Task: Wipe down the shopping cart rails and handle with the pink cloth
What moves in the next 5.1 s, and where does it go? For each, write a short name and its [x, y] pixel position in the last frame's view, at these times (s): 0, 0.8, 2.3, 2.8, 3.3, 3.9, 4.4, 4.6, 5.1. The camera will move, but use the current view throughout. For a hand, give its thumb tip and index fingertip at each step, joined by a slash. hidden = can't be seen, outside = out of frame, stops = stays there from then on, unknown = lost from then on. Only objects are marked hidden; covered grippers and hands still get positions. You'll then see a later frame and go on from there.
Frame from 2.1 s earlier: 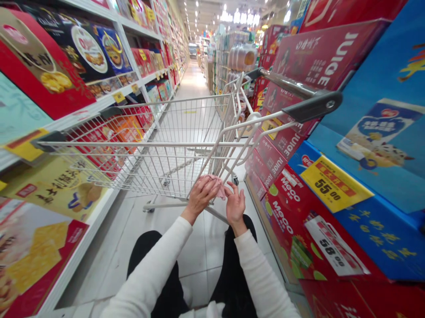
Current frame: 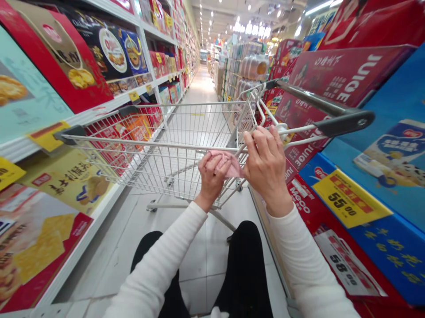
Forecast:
pink cloth: [226, 163] [204, 168] [135, 152] [226, 161] [226, 162] [227, 171] [217, 185] [225, 167] [222, 169]
left hand: [223, 171]/[228, 164] [206, 174]/[209, 165] [143, 155]/[141, 147] [227, 169]/[232, 159] [221, 173]/[227, 162] [222, 181]/[230, 173] [216, 190]/[222, 183] [221, 177]/[227, 170] [215, 179]/[222, 171]
right hand: [249, 153]/[239, 135] [253, 157]/[239, 139] [247, 160]/[241, 152] [245, 164]/[235, 150] [244, 164]/[235, 151] [245, 167]/[236, 151] [245, 168]/[236, 153] stops

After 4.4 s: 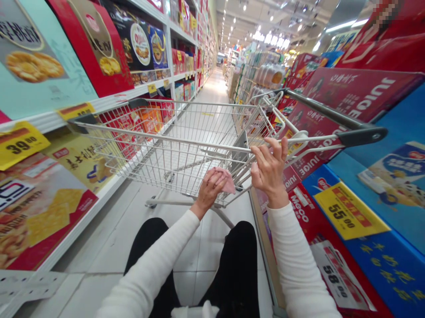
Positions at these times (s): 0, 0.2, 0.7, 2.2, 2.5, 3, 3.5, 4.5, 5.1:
pink cloth: [222, 179] [233, 163] [230, 164] [209, 178] [225, 173] [221, 186] [210, 192] [208, 192] [202, 188]
left hand: [221, 185]/[227, 178] [228, 172]/[234, 166] [223, 173]/[230, 166] [207, 183]/[213, 178] [221, 180]/[227, 173] [216, 190]/[223, 185] [207, 195]/[214, 190] [206, 195]/[211, 191] [200, 190]/[205, 187]
right hand: [253, 165]/[247, 150] [252, 166]/[247, 151] [252, 167]/[248, 152] [253, 171]/[249, 153] [253, 173]/[249, 150] [251, 175]/[252, 157] [232, 198]/[229, 185] [232, 200]/[228, 191] [216, 193]/[212, 178]

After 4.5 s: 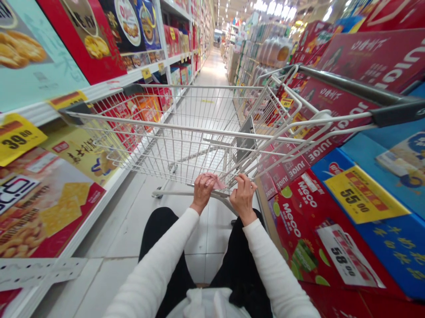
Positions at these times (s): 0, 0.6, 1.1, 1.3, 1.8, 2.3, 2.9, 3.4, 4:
pink cloth: [212, 181] [207, 177] [206, 166] [205, 179] [210, 180] [206, 171] [225, 167] [234, 166] [206, 151]
metal wire shopping cart: [203, 133] [202, 134] [201, 133] [201, 134] [202, 138] [204, 139] [203, 141] stops
left hand: [211, 183]/[216, 180] [205, 179]/[210, 176] [202, 172]/[207, 169] [201, 181]/[206, 180] [210, 182]/[215, 178] [207, 176]/[205, 171] [224, 172]/[221, 161] [237, 170]/[234, 163] [208, 155]/[209, 143]
right hand: [238, 188]/[234, 179] [222, 181]/[217, 167] [224, 184]/[218, 173] [226, 184]/[220, 175] [228, 188]/[223, 179] [230, 191]/[225, 180] [227, 192]/[224, 182] [227, 194]/[224, 184] [234, 195]/[227, 184]

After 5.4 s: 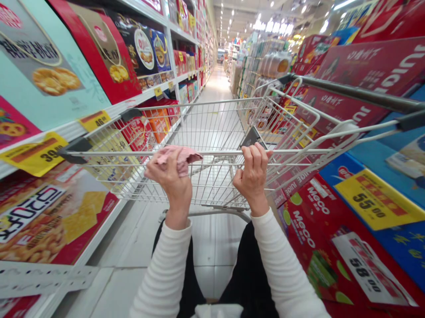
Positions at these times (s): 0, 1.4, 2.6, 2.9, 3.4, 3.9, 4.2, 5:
pink cloth: [178, 159] [218, 173] [210, 186] [210, 176] [204, 188] [204, 194] [207, 181] [205, 200]
left hand: [180, 162]/[180, 149] [214, 179]/[219, 175] [209, 189]/[212, 185] [210, 180]/[213, 175] [204, 192]/[208, 185] [205, 196]/[206, 193] [209, 186]/[208, 182] [205, 203]/[208, 199]
right hand: [245, 171]/[242, 147] [249, 176]/[247, 148] [227, 201]/[219, 193] [229, 201]/[219, 191] stops

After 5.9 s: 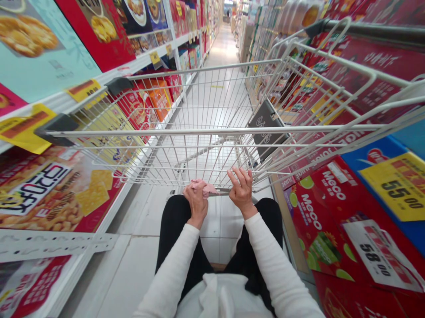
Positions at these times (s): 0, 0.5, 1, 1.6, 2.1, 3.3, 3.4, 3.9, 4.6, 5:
pink cloth: [203, 188] [198, 178] [201, 177] [205, 169] [191, 169] [177, 153] [170, 157] [208, 172] [208, 168] [204, 180]
left hand: [202, 192]/[206, 185] [200, 176]/[200, 174] [202, 180]/[206, 175] [207, 174]/[211, 170] [198, 169]/[196, 163] [187, 158]/[182, 141] [184, 161]/[175, 146] [205, 176]/[211, 167] [207, 173]/[213, 166] [205, 184]/[211, 178]
right hand: [238, 185]/[227, 172] [240, 185]/[228, 173] [251, 184]/[239, 175] [231, 186]/[220, 174] stops

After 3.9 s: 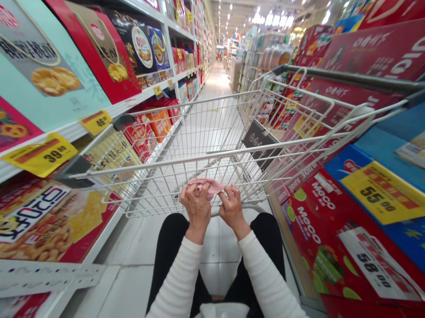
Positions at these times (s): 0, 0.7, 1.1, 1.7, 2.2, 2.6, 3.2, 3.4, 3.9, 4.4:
pink cloth: [205, 187] [204, 184] [201, 196] [205, 202] [203, 206] [202, 196] [188, 185] [193, 184] [196, 176] [195, 171]
left hand: [202, 192]/[208, 183] [204, 189]/[209, 181] [202, 200]/[208, 193] [206, 203]/[209, 200] [205, 207]/[208, 204] [204, 198]/[205, 194] [192, 184]/[191, 180] [196, 184]/[195, 182] [199, 179]/[199, 175] [200, 174]/[199, 171]
right hand: [226, 202]/[213, 190] [227, 201]/[214, 189] [227, 201]/[215, 188] [227, 200]/[216, 188] [227, 200]/[216, 188] [228, 200]/[216, 188] [229, 203]/[217, 188] [231, 203]/[217, 188] [229, 186]/[222, 168] [231, 184]/[222, 163]

